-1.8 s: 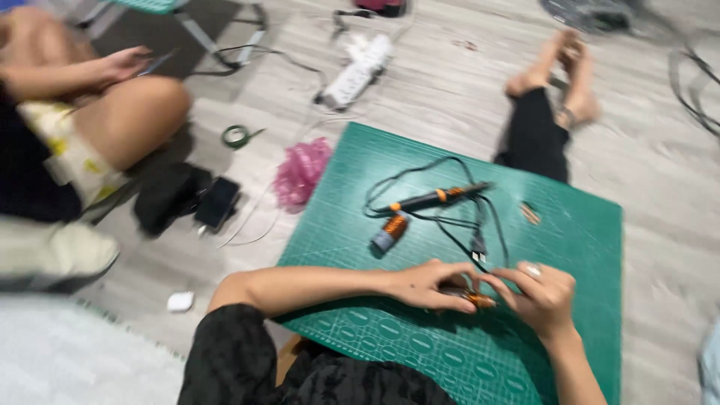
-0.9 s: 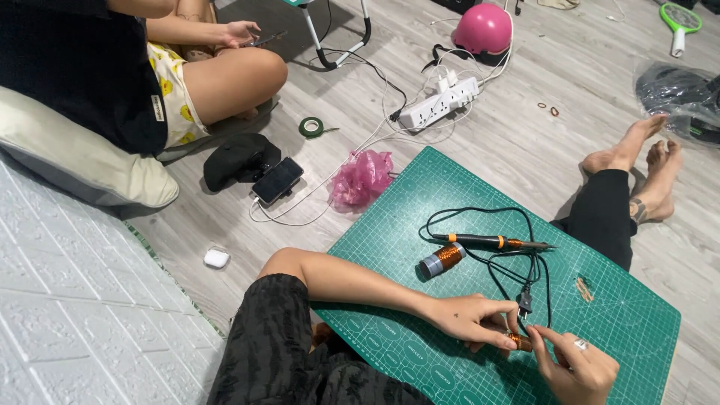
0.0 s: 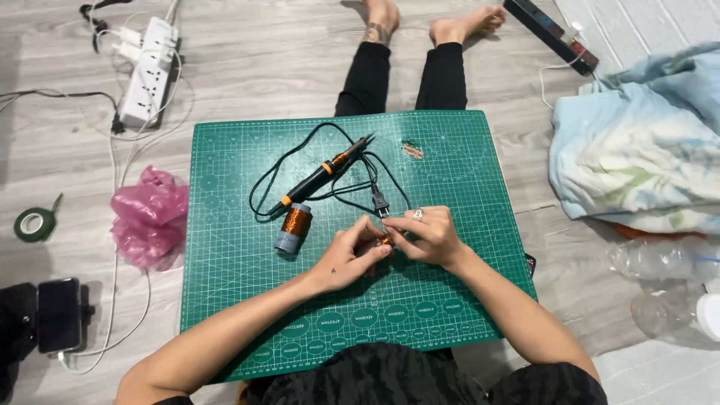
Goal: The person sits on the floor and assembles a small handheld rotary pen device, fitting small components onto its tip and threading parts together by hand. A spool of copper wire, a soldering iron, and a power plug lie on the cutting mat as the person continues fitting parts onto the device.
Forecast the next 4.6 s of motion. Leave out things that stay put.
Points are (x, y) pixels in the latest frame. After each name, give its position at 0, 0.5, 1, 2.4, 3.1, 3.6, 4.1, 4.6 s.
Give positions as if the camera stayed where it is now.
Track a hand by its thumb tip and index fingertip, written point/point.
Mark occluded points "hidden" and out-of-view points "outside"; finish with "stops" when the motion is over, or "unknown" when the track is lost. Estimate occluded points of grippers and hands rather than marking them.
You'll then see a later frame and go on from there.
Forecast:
rotary pen device with copper-colored tip: (381, 241) (401, 244) (400, 247) (379, 254) stops
left hand: (387, 248)/(382, 237) (404, 251)/(400, 243) (404, 253)/(400, 245) (387, 260)/(380, 248) stops
right hand: (388, 226)/(385, 224) (408, 229)/(404, 227) (407, 229)/(401, 227) (387, 234)/(379, 235) (387, 234)/(378, 237) (387, 234)/(377, 241) (383, 230)/(374, 239) (382, 231)/(374, 240)

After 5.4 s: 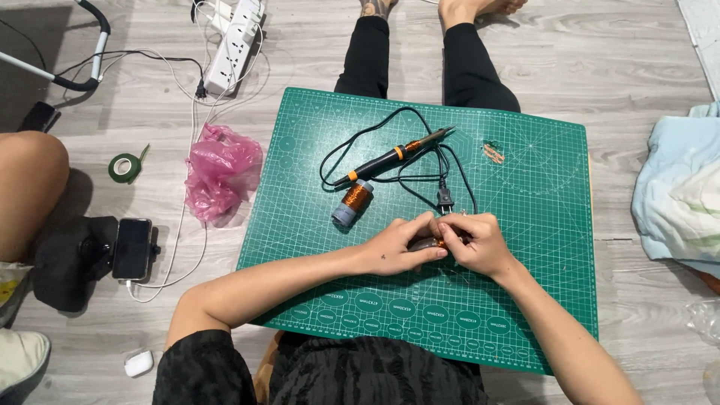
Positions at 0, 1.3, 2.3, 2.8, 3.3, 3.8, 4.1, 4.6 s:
rotary pen device with copper-colored tip: (432, 243) (431, 241) (425, 222) (411, 211) (423, 224) (427, 249) (420, 261) (420, 263)
left hand: (442, 250)/(438, 237) (440, 248)/(434, 237) (426, 230)/(419, 225) (415, 215)/(407, 209) (421, 231)/(414, 220) (425, 252)/(422, 241) (425, 271)/(424, 249) (424, 274)/(429, 241)
right hand: (443, 223)/(432, 229) (442, 221)/(435, 225) (445, 212)/(442, 213) (434, 222)/(423, 223) (438, 229)/(432, 228) (437, 233)/(428, 231) (435, 232)/(432, 232) (436, 237)/(436, 236)

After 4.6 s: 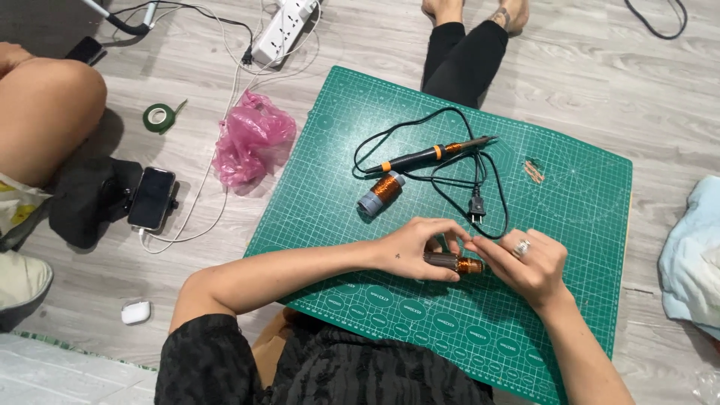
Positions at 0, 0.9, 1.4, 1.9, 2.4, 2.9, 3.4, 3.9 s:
rotary pen device with copper-colored tip: (454, 263) (446, 269) (451, 263) (453, 258) (453, 256) (457, 251) (452, 240) (453, 233)
left hand: (456, 274)/(468, 242) (434, 289)/(443, 267) (451, 276)/(452, 255) (453, 269)/(451, 249) (455, 269)/(454, 248) (460, 264)/(460, 242) (461, 254)/(460, 232) (461, 244)/(460, 226)

